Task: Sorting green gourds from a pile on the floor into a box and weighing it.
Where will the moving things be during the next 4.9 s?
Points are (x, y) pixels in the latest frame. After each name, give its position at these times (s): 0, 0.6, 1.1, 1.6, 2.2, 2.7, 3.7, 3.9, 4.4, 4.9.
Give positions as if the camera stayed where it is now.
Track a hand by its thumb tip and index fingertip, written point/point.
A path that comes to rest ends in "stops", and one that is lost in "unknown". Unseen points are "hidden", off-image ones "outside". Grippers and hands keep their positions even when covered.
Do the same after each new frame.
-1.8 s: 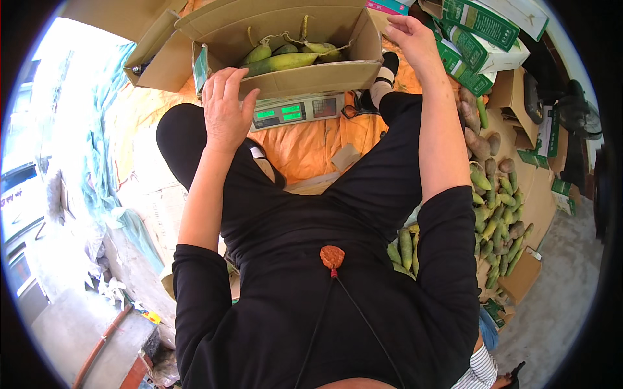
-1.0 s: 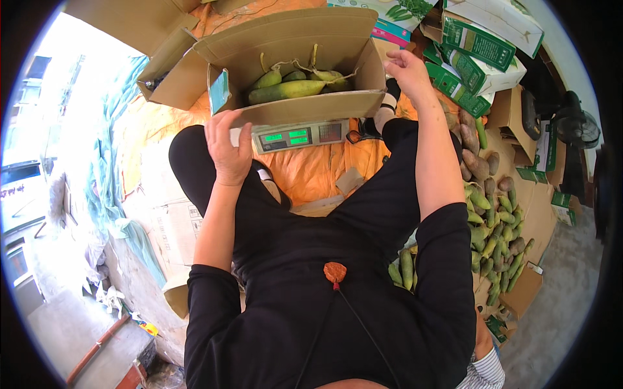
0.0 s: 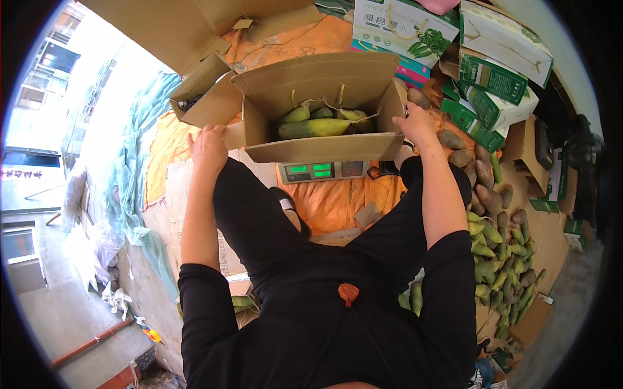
open cardboard box packed with green gourds: (321, 112) (325, 120) (323, 111) (248, 106) (211, 248) (222, 264) stops
left hand: (219, 136)/(222, 128) (256, 116)/(243, 119) (251, 110)/(243, 114) (177, 135)/(172, 142) (165, 271)/(162, 275) (194, 274)/(191, 273) (227, 293)/(226, 290) (224, 277)/(229, 274) (310, 160)/(318, 153) (338, 135)/(343, 131)
right hand: (395, 118)/(405, 109) (394, 120)/(408, 121) (397, 115)/(405, 115) (311, 78)/(325, 76) (234, 224)/(242, 223) (220, 163)/(226, 165) (329, 130)/(332, 132) (336, 131)/(338, 133) (394, 108)/(396, 105) (499, 79)/(501, 74)

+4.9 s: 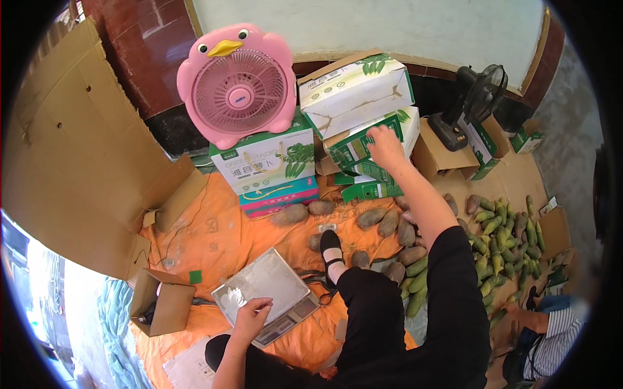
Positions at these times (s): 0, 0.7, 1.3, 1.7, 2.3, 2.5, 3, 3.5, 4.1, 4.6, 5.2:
white and green carton with yellow rope handles: (356, 94) (352, 95) (352, 95) (359, 94) (396, 146) (387, 161) (272, 222) (255, 283) (258, 297) (249, 292) (244, 290)
left hand: (271, 309)/(272, 303) (293, 186)/(284, 172) (318, 116)/(297, 114) (322, 115)/(303, 116) (345, 231)/(332, 194) (329, 277)/(318, 242) (205, 320)/(204, 304) (190, 342)/(195, 330) (194, 329)/(203, 322) (193, 338)/(191, 329) (244, 335)/(240, 332)
right hand: (370, 147)/(369, 139) (386, 93)/(387, 75) (390, 74)/(404, 64) (404, 79)/(422, 71) (463, 198)/(470, 188) (463, 214)/(473, 200) (394, 220)/(383, 215) (334, 258)/(330, 247) (316, 273)/(312, 265) (314, 276)/(311, 270) (361, 266)/(348, 254)

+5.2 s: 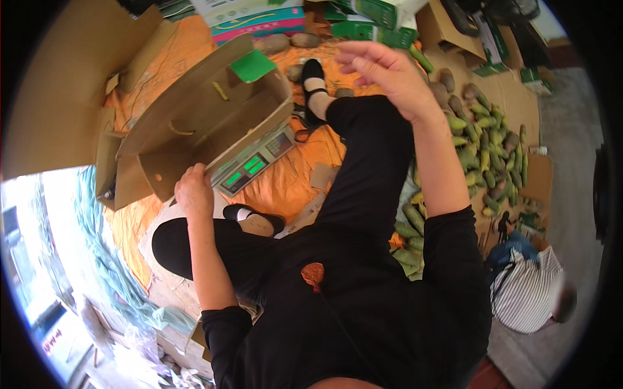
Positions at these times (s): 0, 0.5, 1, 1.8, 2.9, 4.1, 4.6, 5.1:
white and green carton with yellow rope handles: (209, 122) (204, 124) (193, 123) (187, 116) (206, 125) (206, 118) stops
green gourd: hidden hidden (356, 221) (358, 228) (389, 85) hidden hidden hidden
green gourd: hidden (414, 133) (414, 133) (414, 133) (414, 133) (414, 133) (414, 135) (406, 144)
right hand: (359, 62)/(342, 50) (402, 162)/(401, 156) (383, 253)/(382, 249) (353, 215)/(353, 201) (403, 105)/(417, 79) (328, 89)/(325, 83) (415, 149)/(418, 138) (420, 142)/(416, 132)

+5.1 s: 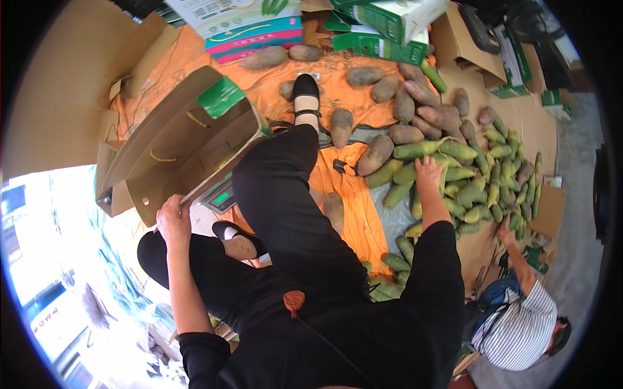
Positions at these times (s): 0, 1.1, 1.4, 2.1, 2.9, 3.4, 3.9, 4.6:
green gourd: (409, 171) (350, 106) (204, 136) (202, 157) stops
green gourd: (397, 193) (397, 193) (397, 193) (401, 187) (405, 182) (400, 184) (363, 127) (199, 145)
right hand: (422, 172)/(420, 160) (346, 148)/(347, 108) (196, 171)/(182, 138) (227, 114)/(224, 92) (389, 195)/(405, 193) (386, 191)/(390, 194) (358, 167)/(364, 141) (222, 151)/(202, 127)

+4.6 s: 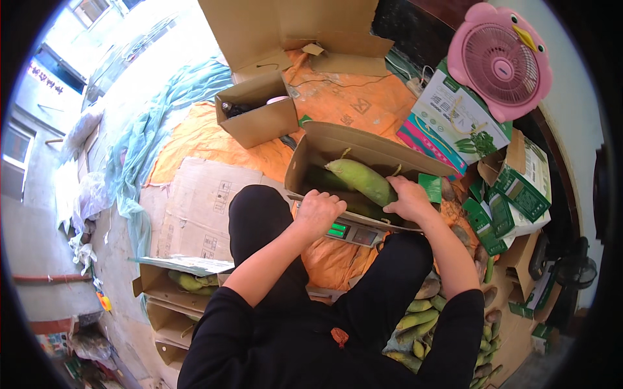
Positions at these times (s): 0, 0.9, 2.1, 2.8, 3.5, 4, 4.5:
green gourd: (362, 180) (373, 194) stops
green gourd: (432, 327) (432, 327) (415, 320) (441, 289) (343, 199) stops
left hand: (333, 213)/(335, 211) (326, 206)/(326, 203) (327, 210)/(329, 206) (331, 210)/(332, 208) (327, 205)/(327, 201) (323, 202)/(324, 195) (322, 204)/(321, 199)
right hand: (387, 210)/(389, 180) (421, 279)/(423, 277) (394, 319)/(400, 328) (424, 312)/(430, 304) (381, 201)/(384, 182) (405, 300)/(405, 300) (409, 304)/(408, 309)

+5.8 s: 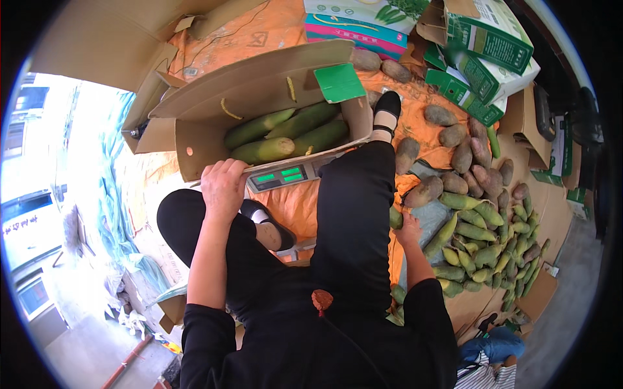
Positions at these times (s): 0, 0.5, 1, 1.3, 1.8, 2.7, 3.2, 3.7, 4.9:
green gourd: (395, 217) (423, 125) (253, 126) stops
green gourd: (441, 236) (441, 236) (441, 236) (441, 236) (441, 236) (408, 232) (399, 219) (422, 201) (309, 121)
right hand: (397, 231)/(404, 214) (413, 166)/(427, 122) (284, 118)/(274, 81) (402, 182)/(405, 173) (406, 250)/(410, 247) (386, 237)/(396, 227) (397, 235)/(409, 219) (414, 217)/(428, 201) (415, 171)/(417, 163)

